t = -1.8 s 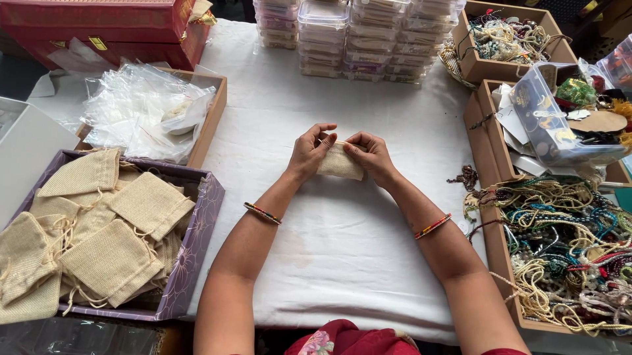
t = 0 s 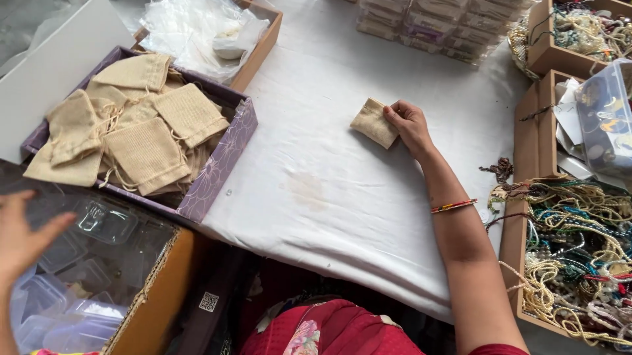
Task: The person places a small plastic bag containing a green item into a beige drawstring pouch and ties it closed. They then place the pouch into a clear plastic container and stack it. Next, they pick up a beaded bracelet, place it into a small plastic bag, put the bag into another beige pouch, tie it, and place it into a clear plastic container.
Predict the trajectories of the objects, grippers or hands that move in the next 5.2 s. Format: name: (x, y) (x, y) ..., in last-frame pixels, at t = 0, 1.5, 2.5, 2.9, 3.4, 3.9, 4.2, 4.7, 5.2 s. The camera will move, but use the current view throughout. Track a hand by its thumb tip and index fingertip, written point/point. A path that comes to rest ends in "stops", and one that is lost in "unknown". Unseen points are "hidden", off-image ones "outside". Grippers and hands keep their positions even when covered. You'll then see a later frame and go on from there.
beige burlap drawstring pouch: (375, 123) (428, 87) (433, 78) (417, 87) (379, 118) (386, 115) (385, 115) (388, 113) hidden
clear plastic container with red sticker: hidden (389, 101) (394, 106) (387, 116) (391, 103) (392, 104) (392, 109) (388, 110) (386, 102)
left hand: (85, 237)/(54, 207) (377, 116)/(374, 92) (379, 135)/(371, 89) (373, 146)/(375, 86) (375, 138)/(382, 108) (377, 132)/(376, 118) (380, 138)/(369, 124) (376, 132)/(374, 110) (370, 132)/(372, 99)
right hand: (385, 108)/(384, 117) (439, 96)/(440, 90) (430, 93)/(433, 97) (429, 99)/(444, 86) (393, 126)/(393, 124) (383, 134)/(389, 126) (382, 136)/(391, 132) (379, 134)/(412, 90) (378, 138)/(395, 118)

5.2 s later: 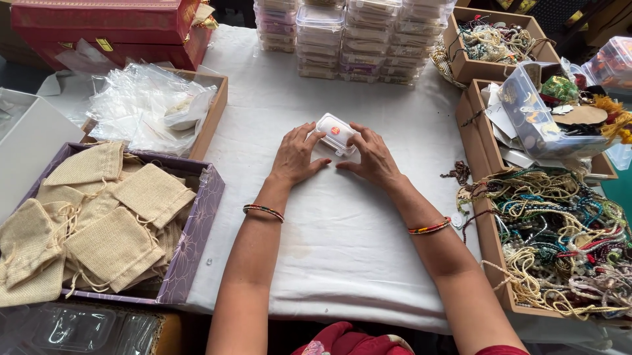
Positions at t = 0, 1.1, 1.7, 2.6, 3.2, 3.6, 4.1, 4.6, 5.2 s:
clear plastic container with red sticker: (337, 134) (336, 145) (334, 139) (317, 46) outside (322, 1) stops
left hand: (329, 163)/(324, 133) (334, 154)/(329, 135) (326, 143)/(330, 132) (271, 107)/(295, 116) (297, 100)/(308, 118) (297, 110)/(303, 120) (294, 117)/(302, 125) (299, 120)/(304, 134) (301, 120)/(305, 135)
right hand: (338, 167)/(348, 146) (345, 154)/(346, 135) (346, 147)/(341, 126) (330, 51)/(327, 36) outside/(332, 2) (326, 115)/(325, 104) (579, 186)/(592, 164) (547, 232)/(558, 216) (566, 218)/(558, 204)

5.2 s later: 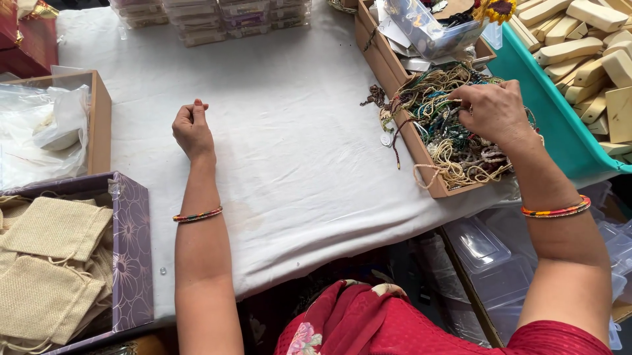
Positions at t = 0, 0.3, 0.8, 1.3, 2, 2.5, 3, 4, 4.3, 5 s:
dark beaded bracelet with ring: hidden hidden hidden (258, 22) (253, 106) (248, 118) (251, 125) (238, 113) (233, 110) (255, 97)
grey beaded bracelet: hidden hidden hidden (288, 12) (315, 102) (287, 84) (281, 89) hidden hidden hidden
left hand: (196, 98)/(207, 113) (198, 100)/(209, 111) (201, 97)/(211, 110) (191, 96)/(206, 106) (248, 121)/(247, 112) (249, 116)/(246, 110) (248, 121)/(243, 116) (227, 105)/(234, 104) (232, 106)/(238, 102) (225, 92)/(239, 106)

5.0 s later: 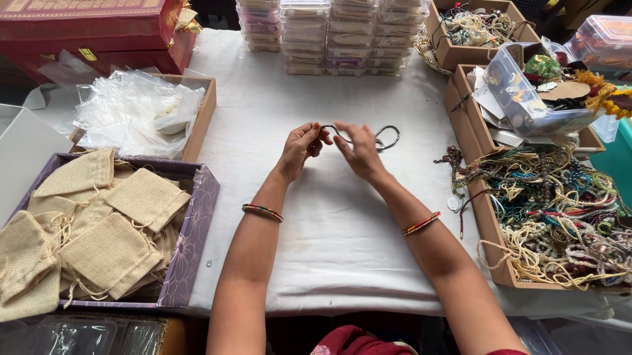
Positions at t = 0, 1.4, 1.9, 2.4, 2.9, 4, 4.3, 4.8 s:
dark beaded bracelet with ring: (341, 132) (344, 149) (329, 149) (326, 151) (336, 150) (330, 144) stops
left hand: (317, 123)/(325, 137) (334, 141)/(338, 150) (324, 134)/(331, 141) (326, 137)/(330, 145) (335, 140)/(341, 147) (325, 131)/(332, 141) (329, 135)/(334, 142) (323, 134)/(328, 147)
right hand: (338, 136)/(340, 122) (353, 123)/(353, 135) (342, 134)/(339, 134) (329, 145)/(333, 135) (344, 129)/(351, 130) (335, 140)/(338, 133) (334, 140)/(343, 134) (337, 145)/(338, 141)

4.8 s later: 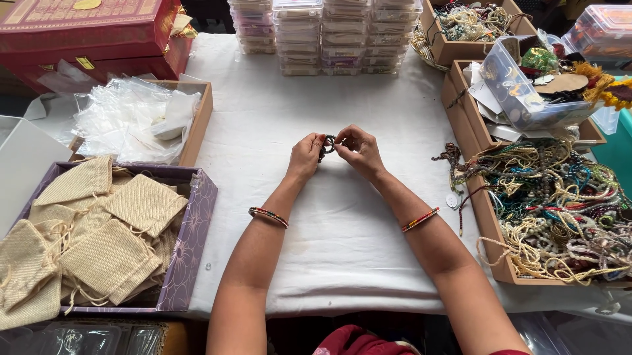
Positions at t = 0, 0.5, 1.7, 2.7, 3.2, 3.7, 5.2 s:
left hand: (324, 134)/(329, 148) (319, 130)/(327, 139) (325, 135)/(328, 145) (326, 139)/(329, 148) (324, 140)/(327, 154) (330, 141)/(328, 152) (312, 129)/(318, 146)
right hand: (338, 146)/(339, 142) (320, 153)/(332, 141) (334, 138)/(334, 135) (328, 144)/(330, 143) (329, 144)/(332, 143) (337, 135)/(335, 136) (328, 146)/(327, 146)

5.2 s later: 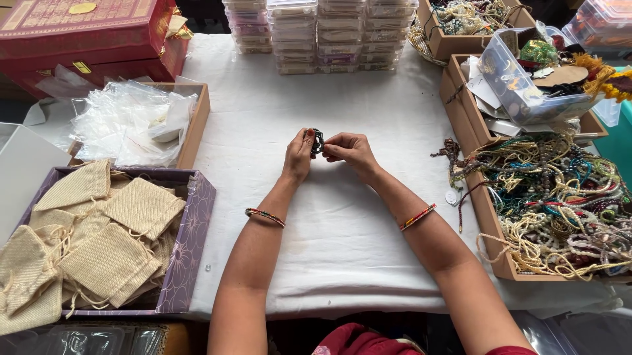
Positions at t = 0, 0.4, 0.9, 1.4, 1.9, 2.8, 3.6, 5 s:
dark beaded bracelet with ring: (316, 142) (325, 146) (324, 149) (324, 143) (328, 145) (329, 146) (321, 155) (318, 151)
left hand: (311, 127)/(318, 144) (318, 130)/(323, 148) (322, 136)/(320, 148) (313, 131)/(321, 143) (320, 131)/(322, 133) (318, 126)/(313, 131) (129, 150)/(104, 142) (297, 129)/(295, 131)
right hand: (328, 144)/(327, 144) (334, 139)/(338, 134) (326, 144)/(322, 135) (327, 140)/(325, 130) (332, 139)/(330, 130) (332, 136)/(331, 134) (321, 147)/(320, 144) (318, 142)/(316, 138)

